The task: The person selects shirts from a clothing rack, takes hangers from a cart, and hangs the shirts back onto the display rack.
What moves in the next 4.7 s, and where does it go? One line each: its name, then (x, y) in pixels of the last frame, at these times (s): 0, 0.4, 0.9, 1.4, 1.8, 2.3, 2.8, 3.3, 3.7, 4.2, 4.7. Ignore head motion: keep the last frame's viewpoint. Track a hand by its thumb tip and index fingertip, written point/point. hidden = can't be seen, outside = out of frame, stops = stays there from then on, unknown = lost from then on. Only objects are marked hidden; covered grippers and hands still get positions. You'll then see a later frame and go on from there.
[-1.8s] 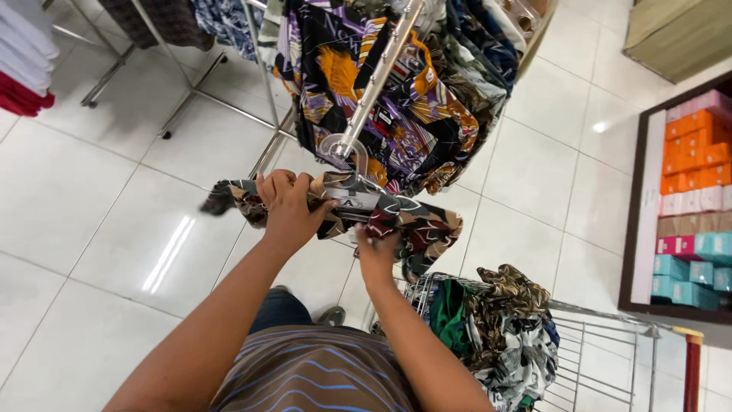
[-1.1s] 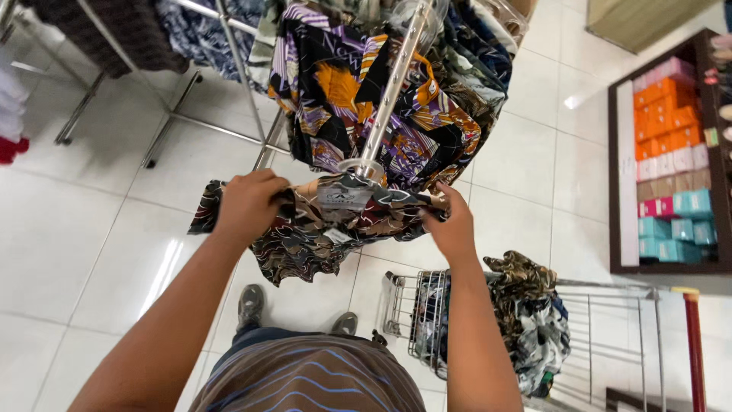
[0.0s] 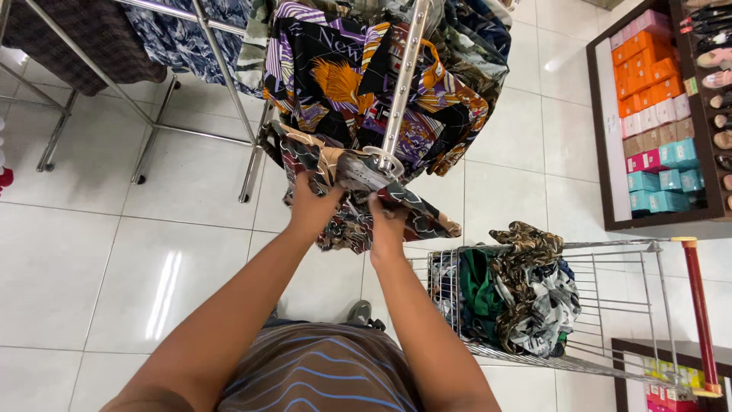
leaf-patterned shirt on clear hanger: (355, 197) (359, 197) (369, 213) (354, 215) (345, 214) (351, 218) (358, 213) (361, 218) (363, 216) (358, 217) (353, 216)
left hand: (338, 182)/(314, 178) (342, 176)/(315, 177) (327, 213)/(329, 217) (333, 235)/(338, 239) (332, 236)/(335, 241) (325, 223)/(326, 229) (350, 254)/(326, 254) (367, 274)/(359, 276) (381, 270)/(379, 270) (353, 278)/(353, 277) (315, 287)/(312, 285)
right hand: (370, 194)/(392, 202) (388, 236)/(385, 228) (414, 244)/(420, 241) (351, 260)/(363, 254) (350, 241)/(362, 239) (368, 239)/(368, 237) (378, 250)/(371, 249) (390, 264)/(393, 266) (390, 264)/(388, 270) (373, 270)/(375, 255) (380, 285)/(383, 286)

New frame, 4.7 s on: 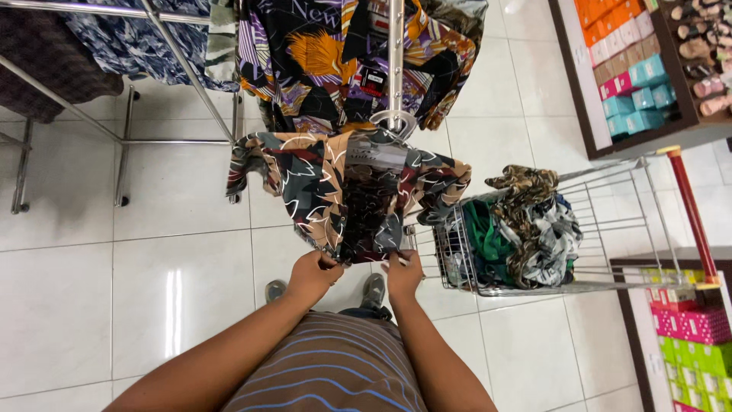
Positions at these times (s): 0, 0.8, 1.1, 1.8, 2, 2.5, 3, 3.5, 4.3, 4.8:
leaf-patterned shirt on clear hanger: (357, 192) (367, 190) (377, 197) (364, 192) (362, 187) (368, 192) (375, 190) (354, 196) (379, 197) (373, 193)
left hand: (337, 267)/(334, 265) (392, 258)/(389, 256) (402, 268)/(399, 267) (351, 256)/(345, 255) (373, 247)/(352, 244) (361, 255)/(355, 246) (395, 272)/(396, 267) (363, 271)/(357, 264) (399, 267)/(402, 265) (384, 271)/(379, 266)
right hand: (396, 253)/(399, 253) (428, 236)/(423, 243) (438, 230)/(433, 239) (406, 251)/(399, 258) (404, 255)/(397, 262) (413, 247)/(408, 255) (410, 246)/(406, 254) (373, 261)/(374, 259) (422, 250)/(423, 256) (402, 262)/(402, 262)

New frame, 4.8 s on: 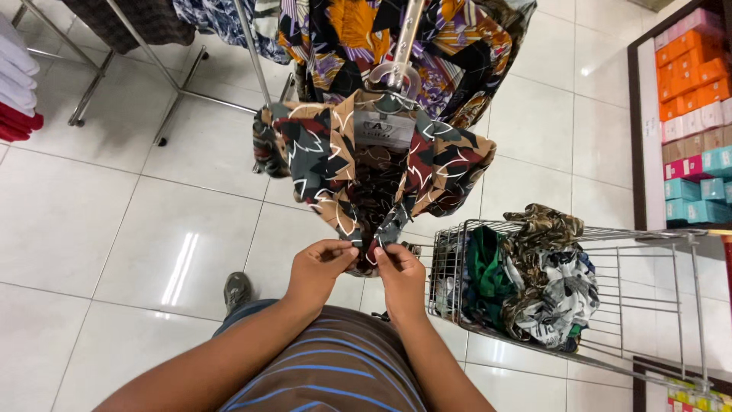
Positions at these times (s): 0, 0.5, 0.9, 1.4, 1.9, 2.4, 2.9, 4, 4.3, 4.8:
leaf-patterned shirt on clear hanger: (368, 169) (351, 167) (357, 168) (369, 172) (359, 170) (359, 168) (360, 167) (367, 180) (375, 181) (364, 187)
left hand: (355, 252)/(353, 247) (360, 258)/(354, 252) (360, 262)/(357, 257) (361, 268)/(362, 262) (356, 264)/(356, 261) (353, 262)/(356, 256) (353, 259)/(355, 254) (347, 203)/(335, 212) (348, 221)/(329, 217) (356, 245)/(361, 235)
right hand: (378, 250)/(378, 251) (373, 256)/(372, 256) (372, 261)/(368, 262) (366, 269)/(367, 269) (362, 267)/(364, 263) (364, 264)/(362, 266) (364, 262)/(362, 263) (372, 255)/(395, 246) (410, 248)/(415, 252) (393, 247)/(387, 247)

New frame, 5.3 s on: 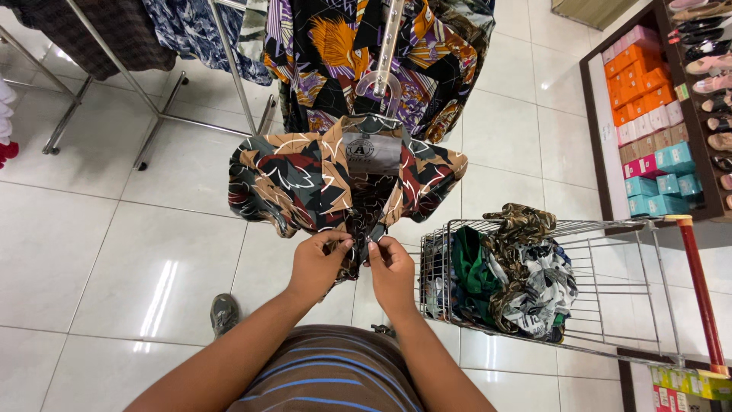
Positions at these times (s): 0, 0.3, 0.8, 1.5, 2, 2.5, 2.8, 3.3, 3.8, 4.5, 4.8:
leaf-patterned shirt on clear hanger: (349, 185) (351, 181) (354, 181) (356, 180) (359, 180) (359, 181) (359, 182) (356, 182) (353, 183) (365, 181) (372, 187)
left hand: (348, 241)/(350, 238) (353, 238)/(358, 233) (362, 236)/(364, 230) (374, 231)/(375, 229) (380, 229)/(384, 228) (375, 227)/(380, 226) (377, 231)/(379, 226) (365, 234)/(368, 235) (357, 236)/(356, 237) (357, 196)/(343, 191) (361, 207)/(344, 209)
right hand: (373, 244)/(368, 246) (371, 243)/(367, 246) (373, 242)/(371, 244) (384, 239)/(380, 240) (386, 233)/(387, 235) (388, 235)/(384, 234) (384, 237)/(382, 237) (378, 242)/(379, 243) (384, 215)/(380, 217) (372, 235)/(368, 238) (383, 233)/(382, 237)

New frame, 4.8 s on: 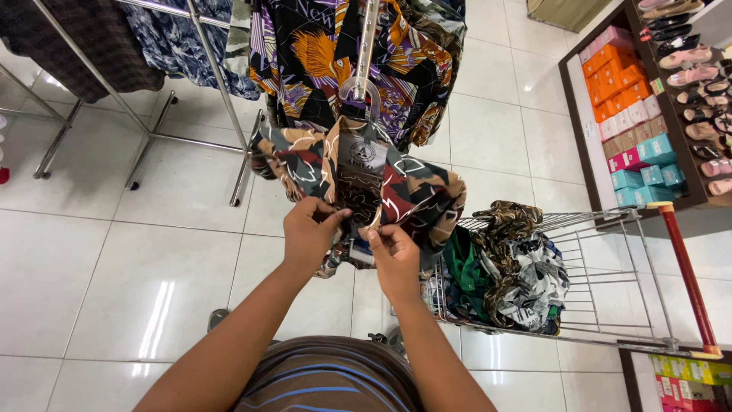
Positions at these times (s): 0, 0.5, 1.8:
left hand: (348, 209)/(331, 212) (360, 210)/(363, 214) (373, 200)/(374, 205)
right hand: (371, 233)/(371, 237) (383, 220)/(381, 221) (378, 208)/(378, 206)

